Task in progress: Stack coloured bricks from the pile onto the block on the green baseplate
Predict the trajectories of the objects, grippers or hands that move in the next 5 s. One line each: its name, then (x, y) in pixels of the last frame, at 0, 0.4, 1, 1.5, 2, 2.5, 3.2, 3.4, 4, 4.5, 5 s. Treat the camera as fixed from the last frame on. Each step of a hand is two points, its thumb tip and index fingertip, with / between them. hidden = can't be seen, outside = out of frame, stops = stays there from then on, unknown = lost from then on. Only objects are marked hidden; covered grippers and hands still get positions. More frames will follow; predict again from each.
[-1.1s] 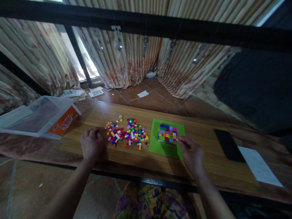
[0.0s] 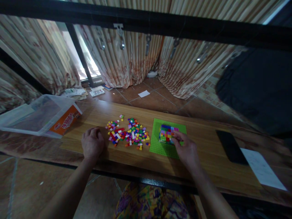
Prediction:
small white brick: hidden hidden hidden hidden hidden hidden hidden hidden (168, 197) (180, 164) (170, 139)
left hand: (99, 133)/(101, 130) (100, 133)/(100, 130) (99, 133)/(100, 130) (99, 133)/(100, 130) (99, 133)/(101, 129) (100, 133)/(100, 130) (145, 168)/(142, 168) (149, 172)/(148, 177) (169, 196)/(161, 214) (152, 163)/(148, 169) (139, 144)/(138, 144)
right hand: (173, 138)/(172, 133) (172, 137)/(175, 131) (172, 137)/(174, 131) (152, 147)/(148, 147) (141, 145)/(139, 146) (140, 145)/(138, 147) (150, 171)/(145, 176) (156, 180)/(151, 185) (171, 207)/(167, 210) (181, 167)/(177, 163) (172, 141)/(167, 140)

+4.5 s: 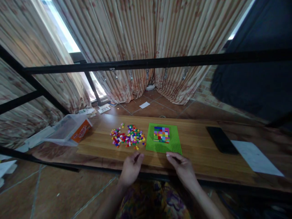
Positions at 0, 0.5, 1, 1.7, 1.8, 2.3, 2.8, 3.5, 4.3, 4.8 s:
small white brick: (167, 155) (161, 137) (161, 138) (161, 136) (161, 137) hidden hidden (160, 135) stops
left hand: (144, 155)/(143, 162) (137, 145)/(137, 145) (137, 144)/(137, 142) (156, 145)/(154, 133) (157, 144)/(154, 134) (156, 146)/(155, 134) stops
right hand: (167, 156)/(166, 155) (162, 138)/(159, 139) (163, 139)/(161, 142) (164, 137)/(163, 140) (163, 137)/(163, 140) (161, 137)/(160, 139) (158, 138)/(158, 140) (162, 137)/(161, 139) stops

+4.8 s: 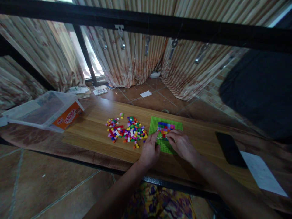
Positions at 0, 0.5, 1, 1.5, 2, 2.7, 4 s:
pile of loose coloured bricks: (127, 131) (127, 131) (127, 131) (127, 131) (127, 131) (121, 131) (120, 124)
left hand: (158, 147)/(159, 132) (157, 147)/(159, 132) (158, 147)/(159, 132) (157, 146)/(159, 132) (154, 151)/(158, 137) (148, 138)/(151, 133) (119, 125)/(113, 120)
right hand: (167, 137)/(165, 140) (167, 136)/(164, 139) (171, 135)/(170, 132) (167, 134)/(169, 132) (160, 130)/(161, 127) (165, 141)/(164, 135) (127, 121)/(130, 116)

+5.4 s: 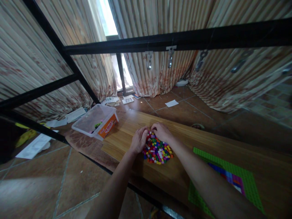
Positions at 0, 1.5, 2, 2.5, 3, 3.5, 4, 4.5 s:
small lime green brick: hidden hidden (183, 161) outside outside (164, 179) hidden hidden
small pink brick: hidden hidden (188, 161) (221, 192) outside hidden hidden hidden
left hand: (147, 131)/(149, 128) (138, 130)/(141, 126) (179, 165)/(175, 154) outside outside (172, 186)/(164, 177) (146, 156)/(144, 156) (140, 155)/(141, 153)
right hand: (153, 130)/(150, 131) (156, 134)/(153, 133) (191, 167)/(188, 162) outside outside (182, 159)/(178, 160) (169, 142)/(166, 144) (147, 136)/(146, 136)

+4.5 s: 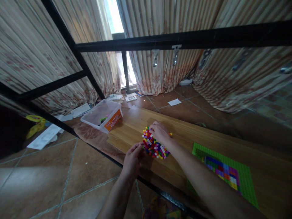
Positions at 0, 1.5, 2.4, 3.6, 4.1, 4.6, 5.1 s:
left hand: (144, 145)/(144, 144) (155, 148)/(158, 145) (150, 147)/(153, 144) (156, 146)/(154, 148) (146, 145)/(146, 145) (154, 148)/(151, 148) (196, 174)/(192, 170)
right hand: (150, 130)/(149, 131) (172, 147)/(169, 146) (156, 141)/(153, 139) (162, 141)/(158, 141) (159, 120)/(157, 117) (158, 132)/(156, 133) (254, 191)/(242, 184)

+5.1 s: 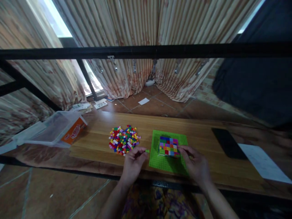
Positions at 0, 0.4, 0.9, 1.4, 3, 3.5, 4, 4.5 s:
small lime green brick: (147, 151) (161, 138) (161, 136) (161, 135) hidden hidden hidden hidden
left hand: (148, 153)/(147, 151) (160, 140)/(161, 139) (160, 137)/(162, 135) (162, 136)/(162, 135) (155, 135)/(157, 139) (118, 155)/(118, 153) (124, 145)/(126, 145) (156, 141)/(159, 141)
right hand: (181, 149)/(177, 148) (188, 155)/(184, 154) (171, 135)/(167, 135) (163, 134)/(161, 137) (170, 133)/(164, 134) (169, 135)/(165, 136) stops

